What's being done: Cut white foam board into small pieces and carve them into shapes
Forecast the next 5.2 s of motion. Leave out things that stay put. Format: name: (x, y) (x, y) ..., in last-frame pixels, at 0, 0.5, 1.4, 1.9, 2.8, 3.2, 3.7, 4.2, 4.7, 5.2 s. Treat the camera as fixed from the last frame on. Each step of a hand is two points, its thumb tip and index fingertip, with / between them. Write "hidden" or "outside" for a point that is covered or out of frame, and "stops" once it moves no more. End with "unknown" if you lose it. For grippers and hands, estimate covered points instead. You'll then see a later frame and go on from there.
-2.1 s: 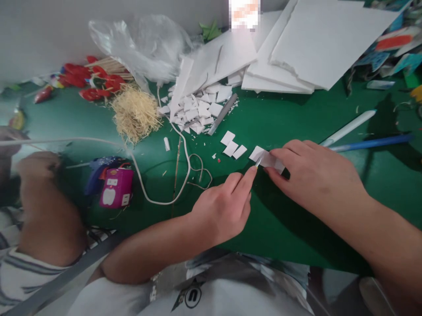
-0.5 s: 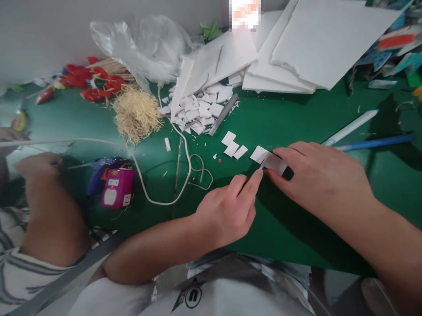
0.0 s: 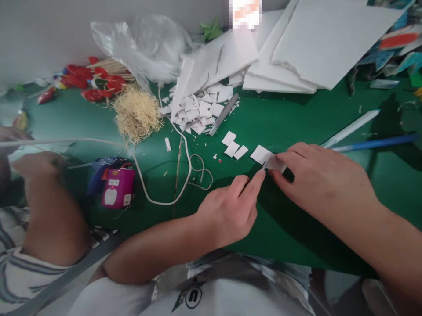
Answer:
yellow utility knife: (264, 166) (263, 166) (263, 169) (258, 177) (251, 211) stops
small white foam rectangle: (260, 155) (260, 155) (260, 155) (260, 155) (252, 157) (251, 156) (255, 160) (251, 165) stops
small white foam rectangle: (276, 164) (276, 164) (276, 164) (276, 164) (272, 160) (273, 157) (269, 160) (268, 163) (284, 145) (280, 141)
left hand: (251, 197)/(262, 172) (247, 194)/(261, 170) (243, 198)/(260, 173) (239, 210)/(255, 183) (252, 158)/(242, 160) (255, 156)/(245, 163) (260, 162)/(257, 162) (261, 166)/(250, 164) (255, 161)/(248, 155) (255, 162)/(237, 159)
right hand: (276, 164)/(282, 170) (276, 165)/(281, 170) (274, 163)/(278, 169) (274, 163)/(278, 169) (269, 164)/(266, 157) (272, 162)/(267, 150) (272, 165)/(259, 152) (272, 166)/(256, 157) (285, 150)/(276, 138) (273, 159)/(271, 151)

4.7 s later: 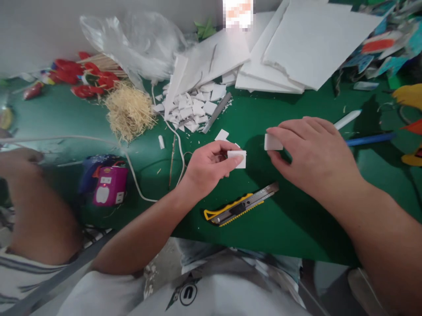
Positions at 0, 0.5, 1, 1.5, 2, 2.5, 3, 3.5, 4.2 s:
yellow utility knife: (240, 205) (240, 205) (240, 205) (240, 205) (259, 198) (258, 200) (240, 166) (245, 168) (248, 167)
small white foam rectangle: (238, 159) (241, 160) (247, 164) (260, 165) (253, 169) (253, 169) (253, 169) (254, 166) (254, 166)
left hand: (244, 158)/(239, 152) (245, 158)/(228, 155) (245, 168)/(241, 170) (249, 174)/(258, 170) (261, 217)/(246, 203) (233, 207)/(248, 194) (223, 186)/(236, 166) (228, 189)/(242, 171) (230, 188)/(243, 171)
right hand: (274, 148)/(266, 135) (263, 156)/(261, 148) (272, 142)/(269, 130) (273, 146)/(263, 140) (265, 159)/(263, 159) (272, 149)/(260, 148) (258, 176)/(258, 162) (257, 169)/(260, 164) (259, 169)/(261, 165)

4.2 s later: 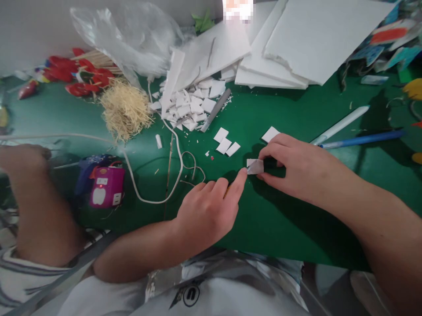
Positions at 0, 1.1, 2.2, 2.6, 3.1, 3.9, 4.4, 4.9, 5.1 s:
yellow utility knife: (249, 168) (247, 171) (242, 176) (242, 176) (241, 176) (241, 176) (242, 177) (248, 178) (248, 177)
left hand: (229, 190)/(244, 171) (227, 194)/(244, 172) (219, 200)/(238, 178) (219, 200)/(238, 179) (223, 197)/(237, 178) (222, 199)/(237, 179) (223, 201)/(239, 181) (228, 201)/(244, 181) (229, 198)/(247, 178)
right hand: (260, 169)/(263, 164) (259, 168)/(265, 166) (259, 168)/(265, 166) (260, 167)/(266, 166) (260, 167)/(266, 165) (261, 169)/(252, 157) (261, 168)/(248, 159) (259, 169)/(255, 164) (258, 168)/(256, 165)

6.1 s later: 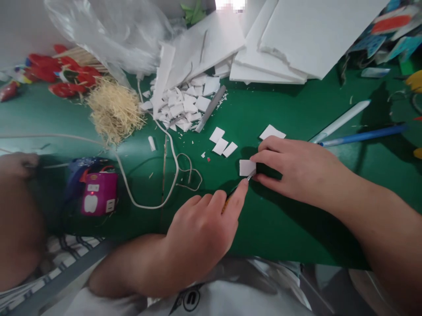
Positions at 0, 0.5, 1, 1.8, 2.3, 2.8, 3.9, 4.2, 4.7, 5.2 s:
yellow utility knife: (231, 194) (232, 194) (232, 193) (226, 196) (225, 197) (228, 172) (239, 163) (243, 164) (246, 162) (243, 159)
small white foam rectangle: (247, 168) (247, 168) (248, 168) (248, 168) (248, 168) (248, 169) (252, 163) stops
left hand: (230, 203)/(245, 181) (228, 203)/(246, 181) (223, 204)/(244, 183) (216, 210)/(237, 189) (212, 211)/(235, 189) (209, 203)/(225, 178) (219, 186)/(235, 167) (225, 186)/(239, 168) (227, 184)/(241, 166) (223, 182)/(239, 163)
right hand: (257, 170)/(255, 166) (258, 169)/(255, 167) (258, 167)/(255, 167) (258, 169)/(256, 168) (258, 169)/(255, 168) (260, 170)/(250, 158) (260, 165)/(253, 154) (259, 164)/(259, 163) (260, 163)/(260, 164) (265, 166)/(254, 155)

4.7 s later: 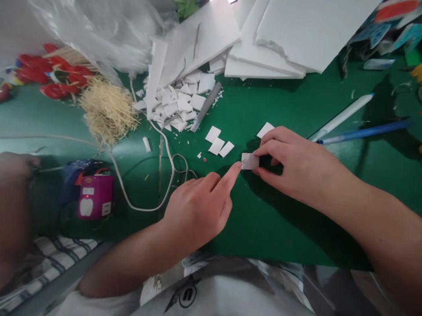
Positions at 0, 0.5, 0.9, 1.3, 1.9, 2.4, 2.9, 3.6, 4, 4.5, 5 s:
yellow utility knife: (243, 162) (239, 160) (230, 155) (233, 159) (244, 170) (243, 173) (227, 187) (221, 189) (218, 191) (216, 192) (244, 172)
left hand: (223, 186)/(238, 166) (219, 183)/(235, 164) (212, 179)/(225, 161) (212, 186)/(228, 164) (221, 194)/(237, 174) (226, 195)/(242, 174) (222, 196)/(240, 175) (215, 199)/(233, 181) (212, 200)/(231, 181) (207, 202)/(229, 183) (221, 194)/(237, 177)
right hand: (257, 162)/(258, 163) (262, 166)/(251, 154) (259, 167)/(247, 151) (256, 166)/(250, 156) (257, 165)/(249, 158) (257, 165)/(250, 160) stops

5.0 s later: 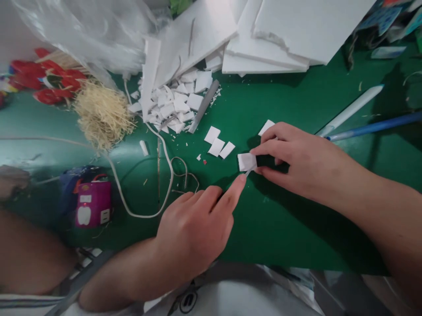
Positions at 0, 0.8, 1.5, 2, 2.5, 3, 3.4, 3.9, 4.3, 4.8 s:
yellow utility knife: (247, 174) (248, 171) (250, 169) (250, 170) (250, 170) (234, 182) (232, 184) (241, 174) (236, 176) (232, 179)
small white foam rectangle: (247, 162) (247, 162) (246, 161) (247, 161) (247, 162) (246, 162) (246, 162) (247, 162) (247, 162) (252, 151)
left hand: (223, 198)/(240, 179) (226, 195)/(244, 176) (231, 194)/(246, 173) (229, 194)/(245, 172) (230, 194)/(245, 172) (224, 197)/(245, 172) (223, 198)/(241, 175) (216, 199)/(239, 178) (210, 204)/(229, 182) (210, 198)/(226, 175)
right hand: (261, 164)/(253, 162) (260, 163)/(254, 163) (260, 164)/(254, 162) (259, 164)/(254, 161) (256, 165)/(248, 160) (255, 164)/(248, 161) (256, 164)/(248, 160) (254, 164)/(249, 162) (255, 163)/(249, 161) (260, 154)/(253, 144)

